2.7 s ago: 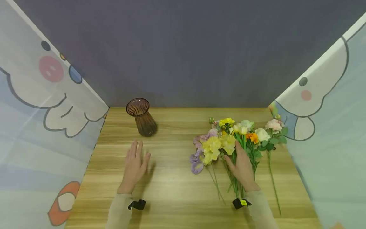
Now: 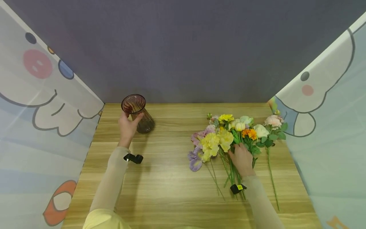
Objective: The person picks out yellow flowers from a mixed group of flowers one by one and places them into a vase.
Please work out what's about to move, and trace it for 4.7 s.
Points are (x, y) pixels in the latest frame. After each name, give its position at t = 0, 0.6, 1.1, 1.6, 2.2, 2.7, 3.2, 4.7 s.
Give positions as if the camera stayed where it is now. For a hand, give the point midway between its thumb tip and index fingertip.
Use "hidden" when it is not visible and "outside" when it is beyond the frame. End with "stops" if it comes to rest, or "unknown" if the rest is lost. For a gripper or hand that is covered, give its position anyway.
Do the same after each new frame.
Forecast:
brown glass vase: (139, 114) (142, 116) (144, 119) (148, 121) (154, 124) stops
yellow carnation: (226, 118) (231, 115) (240, 96) (261, 66) (282, 56) (203, 60) (177, 92) (181, 102)
left hand: (134, 110) (137, 115) (140, 119) (144, 121) (149, 124) (152, 124) stops
right hand: (233, 151) (234, 148) (241, 133) (238, 107) (213, 78) (170, 90) (165, 110) (238, 138)

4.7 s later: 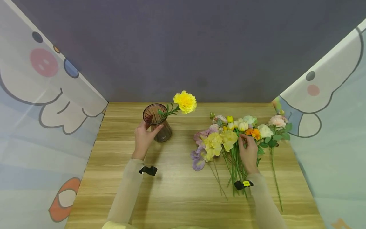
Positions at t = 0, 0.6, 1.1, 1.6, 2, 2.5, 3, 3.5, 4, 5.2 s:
pale yellow tulip: (243, 126) (243, 127) (249, 124) (262, 107) (274, 97) (274, 94) (253, 91) (205, 93) (181, 105) (171, 113)
right hand: (242, 138) (245, 146) (249, 142) (254, 128) (252, 115) (239, 109) (213, 103) (183, 108) (174, 116) (220, 138)

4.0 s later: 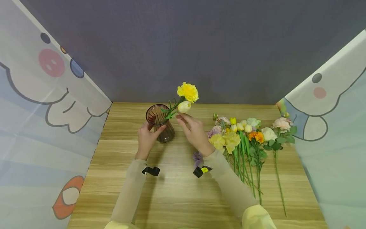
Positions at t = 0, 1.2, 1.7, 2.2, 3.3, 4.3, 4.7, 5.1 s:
pale yellow tulip: (184, 106) (171, 114) stops
pale yellow tulip: (240, 127) (240, 127) (240, 127) (240, 127) (241, 125) (271, 97) (288, 105) (299, 114)
right hand: (176, 117) (223, 140) (246, 147) (246, 150) (249, 149) (255, 126) (250, 121) (246, 114)

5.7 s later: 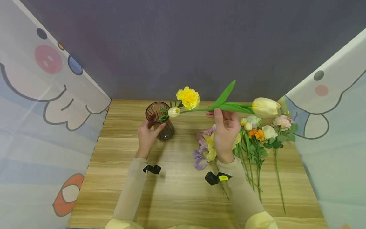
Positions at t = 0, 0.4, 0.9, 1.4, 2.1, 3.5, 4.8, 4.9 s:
pale yellow tulip: (266, 106) (235, 102) (179, 113) (177, 110) stops
right hand: (219, 108) (200, 107) (176, 119) (187, 129) (219, 139) (249, 153) (253, 149) (254, 147)

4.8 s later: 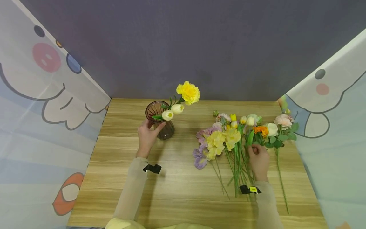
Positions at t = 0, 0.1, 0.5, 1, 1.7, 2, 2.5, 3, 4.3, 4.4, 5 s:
pale yellow tulip: (250, 121) (253, 119) (271, 108) (295, 106) (307, 106) (293, 102) (250, 98) (236, 105) (181, 113) stops
right hand: (254, 148) (255, 147) (260, 137) (263, 126) (248, 112) (235, 107) (204, 106) (191, 107) (184, 133) (190, 135) (226, 142)

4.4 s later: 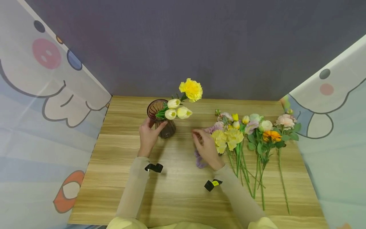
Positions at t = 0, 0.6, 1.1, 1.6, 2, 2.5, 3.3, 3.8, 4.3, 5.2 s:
pale yellow iris: (234, 137) (234, 137) (234, 137) (235, 136) (234, 137) (240, 134) (252, 113) (228, 104) (190, 101) (171, 113)
right hand: (192, 134) (228, 142) (232, 152) (235, 151) (234, 151) (242, 149) (244, 117) (208, 105) (180, 109) (179, 122)

